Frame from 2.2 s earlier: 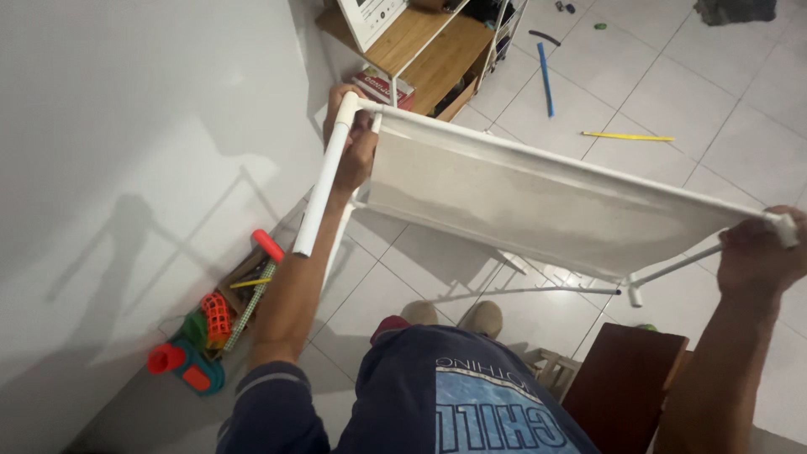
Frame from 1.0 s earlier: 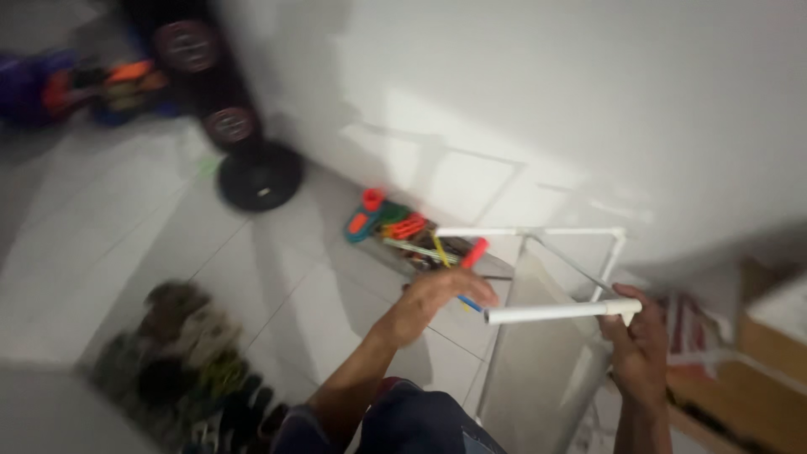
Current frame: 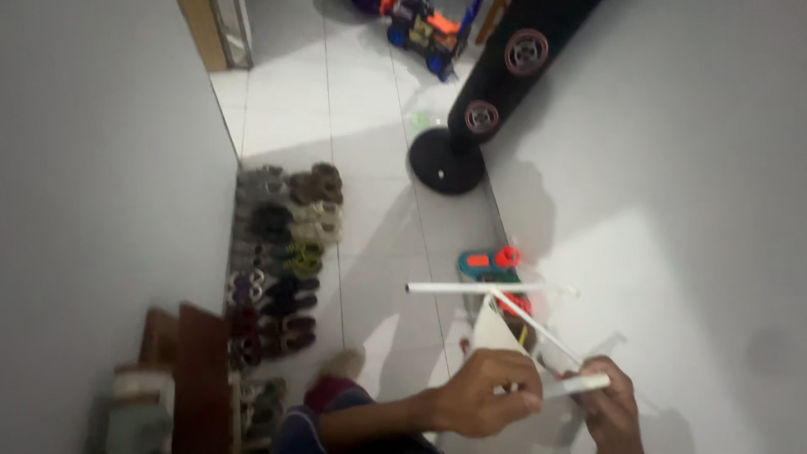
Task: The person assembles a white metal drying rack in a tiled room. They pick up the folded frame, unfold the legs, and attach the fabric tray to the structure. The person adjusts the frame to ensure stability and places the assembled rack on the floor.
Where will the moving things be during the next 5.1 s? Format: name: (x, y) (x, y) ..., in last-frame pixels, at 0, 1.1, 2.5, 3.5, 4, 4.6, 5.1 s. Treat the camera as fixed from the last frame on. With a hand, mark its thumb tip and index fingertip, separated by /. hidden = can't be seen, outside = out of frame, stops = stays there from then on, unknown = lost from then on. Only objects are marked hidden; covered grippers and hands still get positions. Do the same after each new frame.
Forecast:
white single-tier rack section with fabric tray: (504, 343) (475, 313) (454, 286) (476, 275) (482, 274) (453, 268) (487, 246)
left hand: (531, 403)/(526, 405) (454, 344)/(449, 338) (427, 242)/(448, 242) (434, 157)/(445, 198) (476, 229)/(490, 208) (453, 199)/(456, 201) (460, 189)/(461, 191)
right hand: (583, 386)/(583, 380) (529, 297)/(516, 300) (502, 246)/(483, 249) (519, 241)/(512, 243) (508, 228)/(490, 229) (469, 337)/(472, 331) (540, 319)/(530, 315)

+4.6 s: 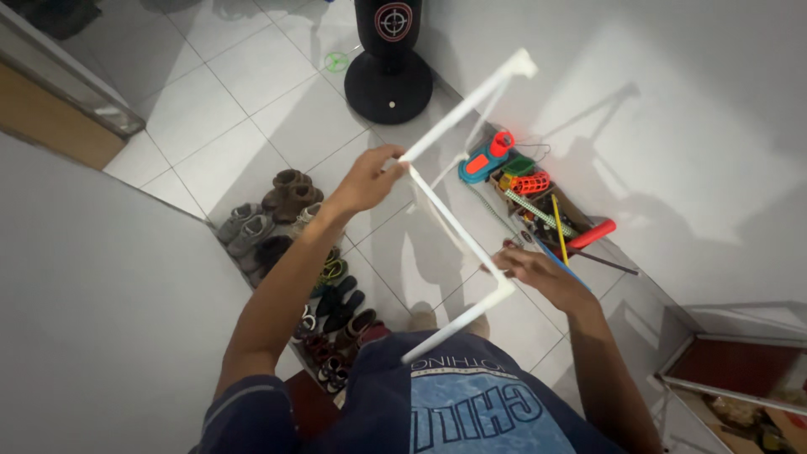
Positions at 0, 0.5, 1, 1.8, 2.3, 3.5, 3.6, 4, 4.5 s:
white single-tier rack section with fabric tray: (451, 223) (474, 193) (520, 207) (542, 216) (693, 277) outside outside (651, 306) (592, 291)
left hand: (408, 163)/(411, 158) (413, 160)/(415, 160) (454, 183)/(448, 179) (520, 149)/(518, 148) (598, 159)/(609, 150) (743, 192)/(742, 178) (745, 182)/(743, 169) (761, 121)/(793, 112) (699, 118)/(683, 123)
right hand: (504, 271)/(502, 260) (563, 223)/(551, 225) (637, 209)/(608, 217) (569, 267)/(586, 251) (544, 313)/(573, 303) outside outside outside (585, 447)/(574, 430)

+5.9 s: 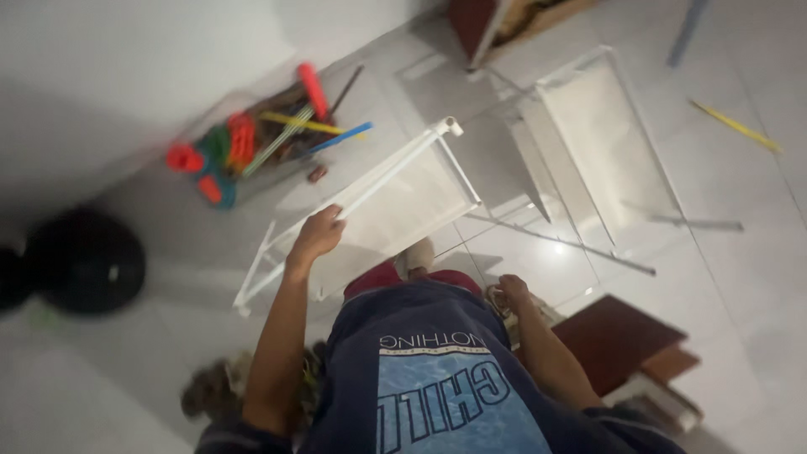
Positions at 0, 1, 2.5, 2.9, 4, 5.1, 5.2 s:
white single-tier rack section with fabric tray: (378, 221) (291, 257) (281, 184) stops
white three-tier rack with fabric shelves: (590, 158) (590, 158) (590, 158) (590, 158) (590, 158) (591, 197) (594, 200)
left hand: (344, 220)/(343, 213) (271, 253)/(271, 249) (321, 222)/(323, 218) (422, 200)/(426, 199) (454, 149)/(452, 151) (561, 121)/(563, 117) (570, 116)/(570, 114)
right hand: (497, 271)/(497, 269) (431, 291)/(436, 288) (480, 289)/(479, 281) (566, 331)/(562, 323) (603, 323)/(590, 315) (643, 294)/(635, 294) (652, 297)/(642, 298)

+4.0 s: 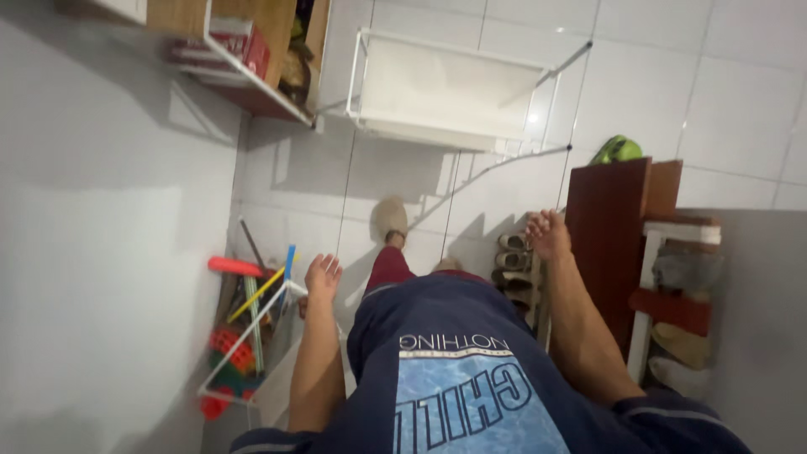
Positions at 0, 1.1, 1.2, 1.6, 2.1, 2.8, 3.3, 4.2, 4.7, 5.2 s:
white three-tier rack with fabric shelves: (448, 95) (445, 97) (448, 97) (441, 105) (432, 68) (415, 46) (438, 15) (421, 16) (437, 37) (463, 37)
left hand: (319, 247)/(322, 244) (349, 112)/(347, 107) (348, 104)/(346, 101) (323, 42)/(324, 44) outside/(273, 6) outside outside outside outside outside
right hand: (553, 200)/(541, 200) (552, 126)/(550, 130) (560, 120)/(556, 128) (614, 65)/(632, 39) (642, 18)/(653, 0) outside outside (606, 93)/(616, 74) (650, 57)/(635, 64) (690, 82)/(670, 71)

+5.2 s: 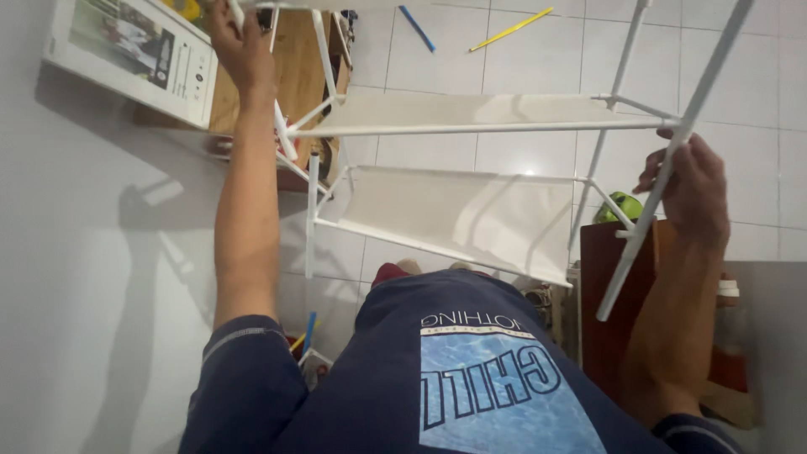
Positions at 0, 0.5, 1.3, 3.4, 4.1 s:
white three-tier rack with fabric shelves: (467, 120) (472, 115) (473, 108) (548, 86) (574, 120)
left hand: (248, 14)/outside outside outside (495, 6)/outside outside/(531, 15)
right hand: (679, 147)/(658, 140) (686, 157)/(668, 146) (712, 151)/(693, 138) (592, 88)/(572, 126) (682, 160)/(670, 148)

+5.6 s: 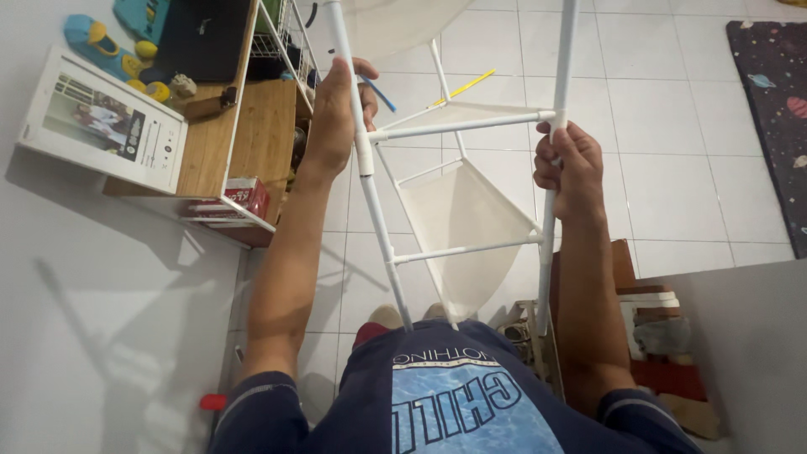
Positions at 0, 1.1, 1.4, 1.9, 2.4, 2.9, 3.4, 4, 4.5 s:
white three-tier rack with fabric shelves: (454, 132) (449, 122) (448, 123) (448, 122) (463, 88) (486, 80) (495, 59) (499, 106) (482, 97)
left hand: (335, 61)/(375, 81) (328, 69)/(360, 92) (335, 62)/(364, 90) (339, 56)/(365, 94) (339, 121)/(383, 131) (318, 177)/(363, 153) (279, 96)/(320, 93) (277, 62)/(303, 78) (259, 46)/(298, 83)
right hand: (559, 128)/(541, 131) (569, 123)/(551, 126) (569, 123)/(552, 128) (569, 125)/(551, 129) (594, 155)/(579, 163) (636, 185)/(599, 189) (554, 192)/(539, 198) (362, 290)/(375, 263) (350, 292)/(361, 268)

